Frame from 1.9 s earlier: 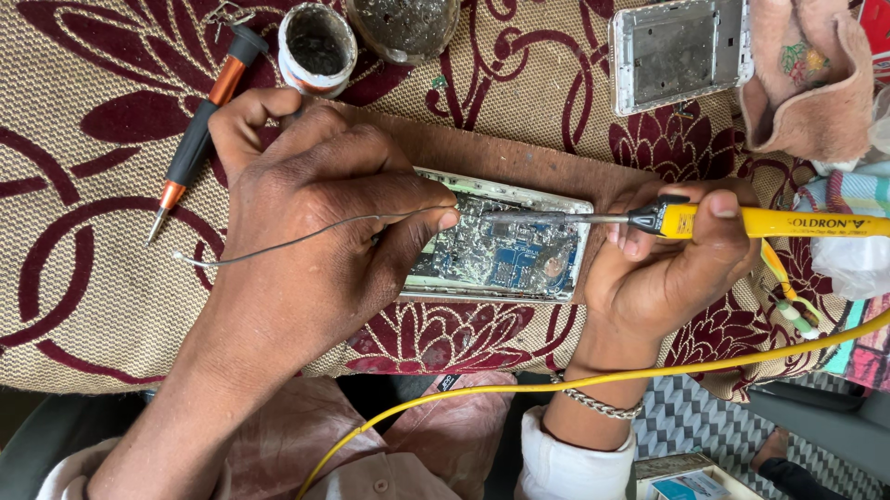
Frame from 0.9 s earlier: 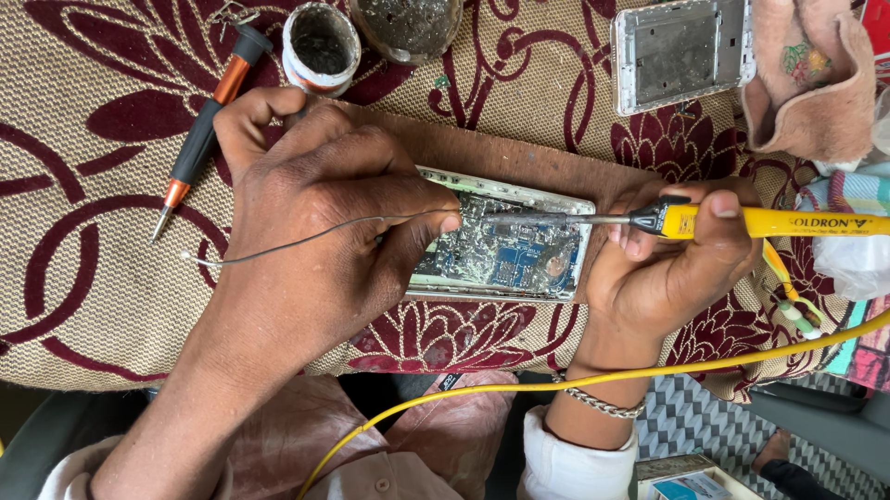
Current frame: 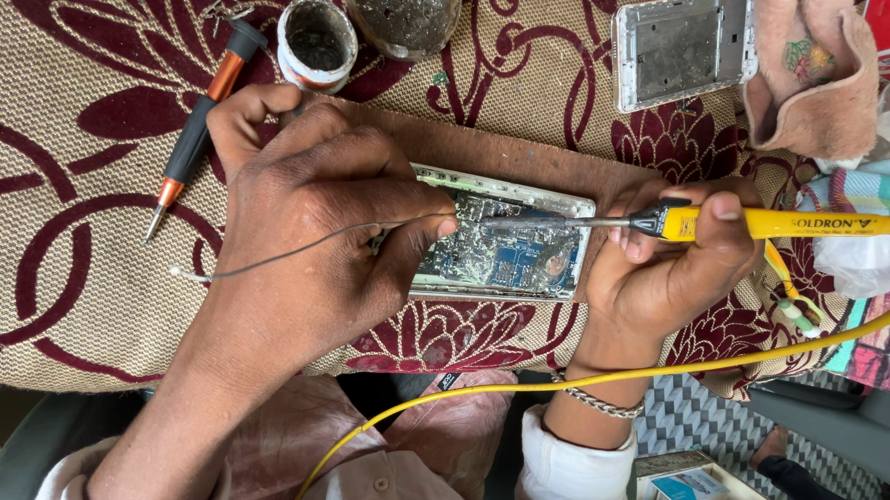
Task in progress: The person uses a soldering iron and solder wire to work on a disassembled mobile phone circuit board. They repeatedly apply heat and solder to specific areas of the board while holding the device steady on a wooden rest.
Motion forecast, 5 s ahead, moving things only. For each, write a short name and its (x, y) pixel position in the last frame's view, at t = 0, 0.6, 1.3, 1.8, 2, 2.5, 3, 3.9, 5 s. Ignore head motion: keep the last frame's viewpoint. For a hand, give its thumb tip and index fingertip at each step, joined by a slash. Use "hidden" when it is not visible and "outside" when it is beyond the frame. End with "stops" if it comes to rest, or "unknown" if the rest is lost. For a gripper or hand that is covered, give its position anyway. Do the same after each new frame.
yellow soldering iron: (679, 224) (678, 228) (681, 221) (683, 220) (684, 220) (682, 219) (683, 217) (685, 216) (751, 246)
thin solder wire: (317, 240) (296, 216) (297, 214) (300, 222) (299, 222) (297, 222) (297, 222) (300, 222) hidden
left hand: (440, 234)/(451, 215) (438, 233)/(437, 213) (440, 229)/(438, 213) (444, 230)/(442, 211) (436, 230)/(433, 214) (438, 229)/(435, 213) (438, 229)/(438, 209) (438, 230)/(433, 214) (560, 335)/(548, 280)
right hand: (730, 202)/(692, 225) (730, 204)/(692, 227) (731, 202)/(680, 227) (738, 204)/(674, 222) (740, 204)/(676, 219) (740, 203)/(678, 218) (740, 205)/(678, 214) (743, 208)/(679, 214) (802, 231)/(743, 242)

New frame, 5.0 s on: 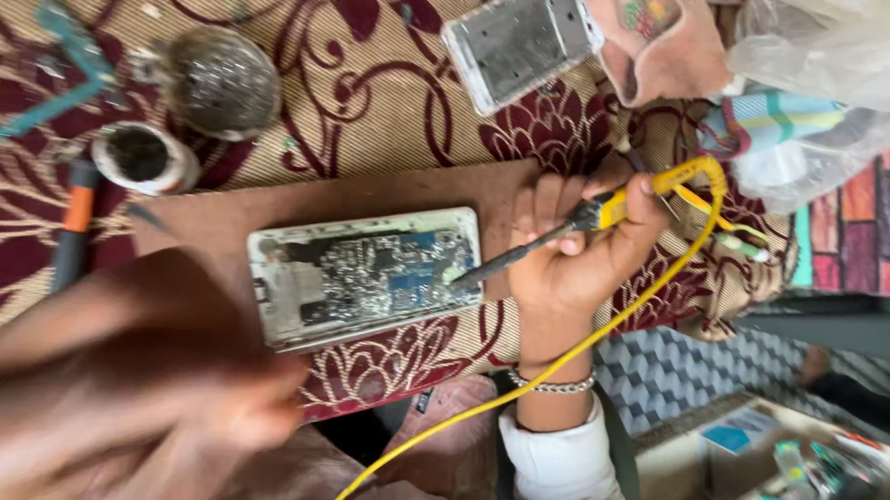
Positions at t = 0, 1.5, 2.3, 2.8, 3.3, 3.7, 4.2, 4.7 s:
yellow soldering iron: (612, 208) (575, 96) (567, 93) (549, 105) (540, 112) stops
thin solder wire: hidden (172, 93) (164, 85) (160, 110) (174, 113) (167, 115) (166, 115) (171, 121)
left hand: (305, 395)/(288, 345) (341, 217)/(338, 213) (339, 218)/(335, 210) (320, 175)/(320, 165) (329, 174)/(328, 165) (329, 171)/(330, 166) (329, 174)/(329, 170) (331, 178)/(327, 174)
right hand: (651, 180)/(602, 207) (611, 51)/(563, 101) (603, 53)/(557, 98) (579, 65)/(551, 105) (564, 77)/(537, 114) (567, 72)/(536, 114) stops

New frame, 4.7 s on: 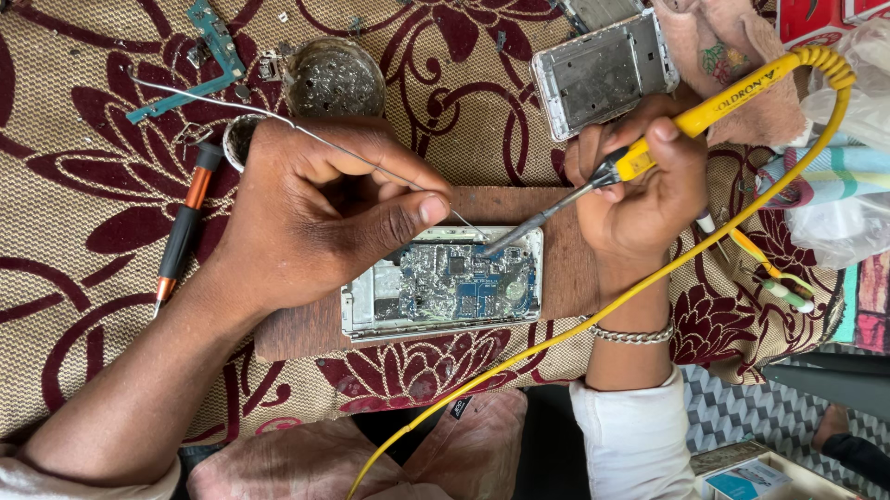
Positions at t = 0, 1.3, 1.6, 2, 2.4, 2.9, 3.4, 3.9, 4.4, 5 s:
left hand: (443, 203)/(441, 198) (442, 207)/(441, 206) (443, 214)/(445, 210) stops

